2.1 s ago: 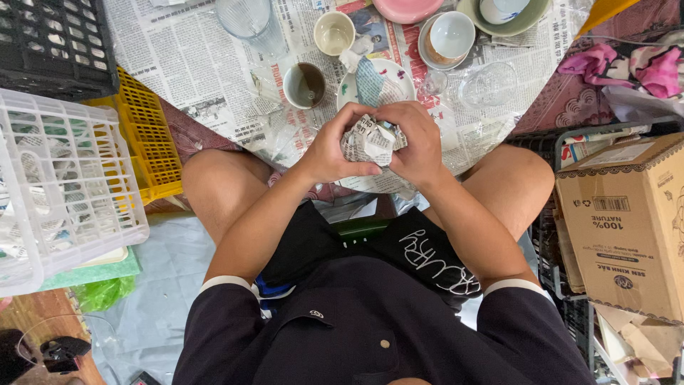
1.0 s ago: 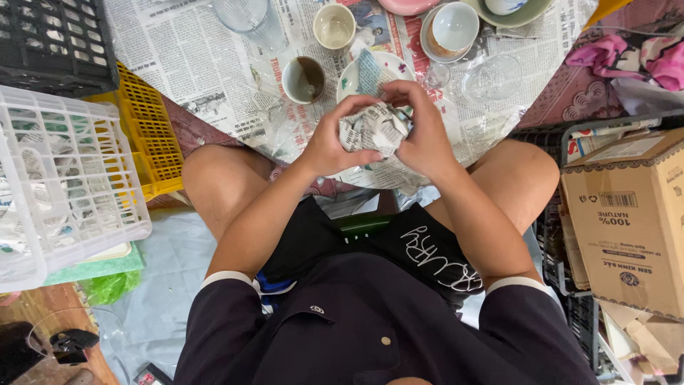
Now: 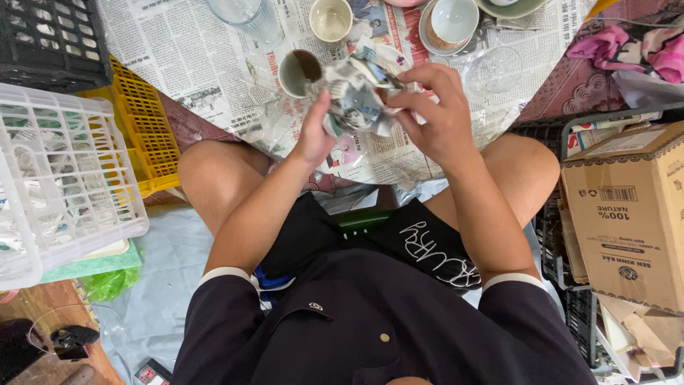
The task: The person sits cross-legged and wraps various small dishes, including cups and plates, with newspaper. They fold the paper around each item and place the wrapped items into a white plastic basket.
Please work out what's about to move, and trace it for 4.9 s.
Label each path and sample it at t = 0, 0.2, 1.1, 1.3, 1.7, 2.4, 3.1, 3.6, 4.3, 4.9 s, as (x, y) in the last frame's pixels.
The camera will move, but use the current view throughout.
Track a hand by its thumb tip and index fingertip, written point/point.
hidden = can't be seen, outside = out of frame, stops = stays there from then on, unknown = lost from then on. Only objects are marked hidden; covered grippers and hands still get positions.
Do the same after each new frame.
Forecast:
small white cup with blue pattern: hidden hidden hidden hidden hidden hidden (370, 141) (355, 168) (327, 116) hidden
newspaper sheet with colour photo: (355, 96) (341, 92) (343, 102) (353, 112) (344, 105) (361, 104) (330, 112) (226, 103) (200, 103) (298, 114)
newspaper piece with blue panel: (366, 49) (363, 49) (352, 49) (363, 59) (358, 51) (346, 42) (319, 38) (251, 58) (142, 72) (140, 70)
torn newspaper strip: hidden hidden hidden hidden hidden hidden (342, 174) (289, 224) (275, 159) (250, 161)
left hand: (324, 89)/(353, 80) (287, 81)/(329, 68) (320, 102)/(339, 74) (338, 116)/(357, 87) (307, 90)/(346, 83) (335, 115)/(354, 71) (302, 114)/(309, 84) (210, 97)/(205, 72) (196, 90)/(206, 65) (284, 99)/(283, 77)
right hand: (391, 111)/(395, 99) (397, 119)/(402, 117) (367, 136)/(373, 119) (368, 139)/(368, 117) (367, 132)/(378, 129) (385, 138)/(386, 132) (390, 160)/(387, 150) (384, 182)/(378, 175) (339, 141)/(332, 132) (343, 151)/(339, 130)

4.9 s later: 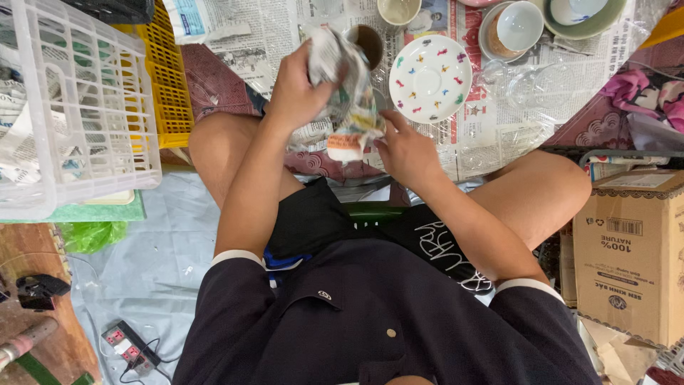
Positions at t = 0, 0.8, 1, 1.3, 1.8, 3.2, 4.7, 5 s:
newspaper sheet with colour photo: (344, 94) (405, 126) (409, 111) (385, 102) (415, 107) (406, 104) (420, 102) (424, 103)
left hand: (334, 76)/(339, 53) (381, 83)/(375, 40) (403, 91)/(395, 48) (364, 48)/(366, 44) (410, 116)/(410, 73) (393, 94)/(394, 81) (402, 103)/(410, 100) (409, 121)/(404, 68)
right hand: (379, 142)/(379, 120) (420, 107)/(426, 83) (407, 121)/(434, 81) (433, 105)/(429, 92) (467, 85)/(451, 101) (443, 98)/(444, 83) (426, 107)/(442, 87) (436, 101)/(479, 67)

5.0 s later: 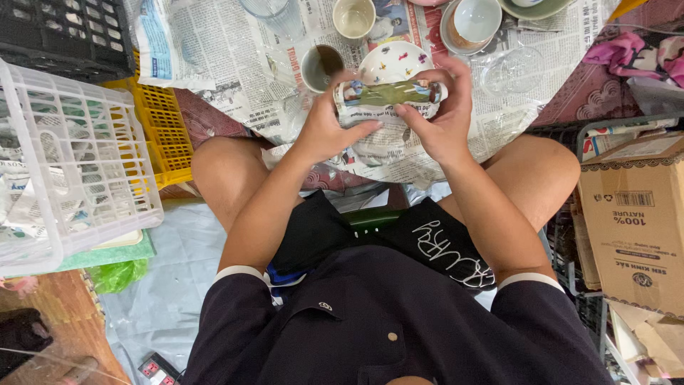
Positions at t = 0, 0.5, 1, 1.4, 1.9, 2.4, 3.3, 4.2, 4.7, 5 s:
newspaper sheet with colour photo: (387, 109) (376, 97) (384, 109) (389, 127) (384, 141) (390, 117) (405, 116) (390, 119) (381, 118) (374, 123)
left hand: (377, 127)/(362, 80) (365, 106)/(360, 87) (353, 110)/(360, 95) (339, 127)/(362, 126) (372, 143)/(374, 113) (379, 124)/(373, 121) (399, 156)/(400, 142) (361, 115)/(373, 102) (362, 102)/(373, 81) (368, 104)/(373, 92)
right hand: (397, 105)/(430, 66) (396, 111)/(405, 83) (408, 108)/(408, 96) (405, 120)/(406, 120) (388, 136)/(390, 102) (403, 100)/(399, 101) (422, 87)/(425, 86) (404, 111)/(398, 97) (413, 115)/(391, 113) (398, 130)/(381, 123)

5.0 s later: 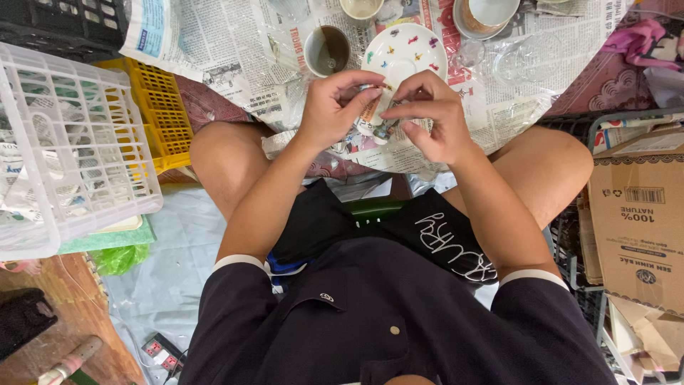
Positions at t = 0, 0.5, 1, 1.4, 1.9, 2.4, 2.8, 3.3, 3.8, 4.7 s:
newspaper sheet with colour photo: (381, 113) (396, 109) (388, 97) (389, 102) (380, 111) (380, 108) (383, 106) (389, 108) (394, 91) (383, 107)
left hand: (375, 93)/(380, 80) (378, 100)/(382, 95) (378, 104)/(370, 95) (375, 111)/(375, 95) (358, 109)/(372, 114) (378, 102)/(383, 89) (377, 103)/(381, 92) (388, 112)/(388, 106) (385, 99)/(382, 95) (367, 105)/(378, 108)
right hand: (405, 121)/(388, 114) (409, 90)/(414, 77) (383, 113)/(391, 82) (396, 105)/(393, 90) (391, 106)/(385, 96) (397, 104)/(397, 100) (399, 96)/(395, 83) (404, 94)/(399, 90) (386, 108)/(390, 92) (389, 108)/(396, 91)

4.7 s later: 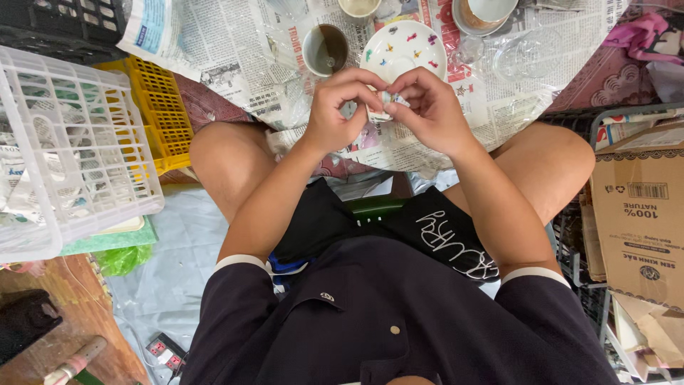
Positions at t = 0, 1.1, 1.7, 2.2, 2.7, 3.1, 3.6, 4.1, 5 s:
newspaper sheet with colour photo: (383, 105) (378, 107) outside hidden hidden hidden hidden hidden hidden
newspaper piece with blue panel: (157, 31) (157, 31) (157, 31) (157, 31) outside (339, 52) (385, 65) (401, 110) (397, 108)
left hand: (366, 103)/(377, 105) (365, 111)/(370, 102) outside (181, 81)/(136, 43) (167, 24)/(163, 11) (304, 102)/(312, 76) (374, 83)/(374, 65) (358, 102)/(372, 89) (352, 106)/(369, 80)
right hand: (388, 105)/(395, 88) (388, 112)/(394, 98) (268, 250)/(240, 221) (256, 235)/(228, 206) (285, 193)/(271, 159) (351, 134)/(380, 33) (414, 91)/(413, 90) (422, 89)/(425, 78) (421, 86)/(457, 27)

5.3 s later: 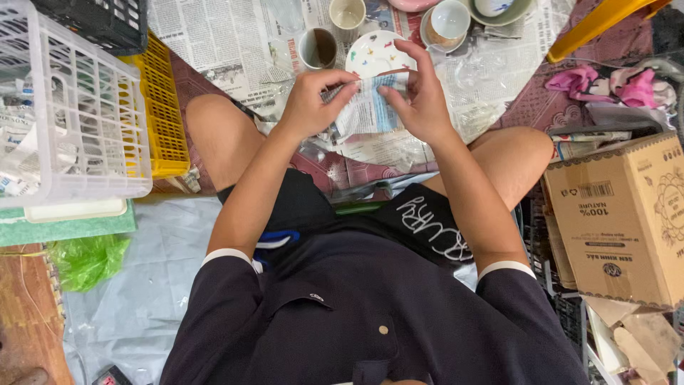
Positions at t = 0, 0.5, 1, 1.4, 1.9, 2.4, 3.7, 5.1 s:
newspaper piece with blue panel: (372, 105) (366, 107) (370, 106) (359, 126) (378, 114) (358, 93) (359, 101) (368, 113)
left hand: (355, 87)/(356, 80) (356, 105)/(353, 100) (348, 102)/(346, 98) (358, 116)/(355, 109) (357, 122)/(350, 115) (352, 105)/(353, 102) (348, 115)/(361, 95) (354, 108)/(356, 106)
right hand: (382, 91)/(398, 43) (374, 105)/(383, 82) (393, 92)/(394, 94) (368, 105)/(369, 103) (392, 87)/(390, 86) (367, 104)/(368, 83) (374, 101)/(372, 75) (376, 94)/(375, 96)

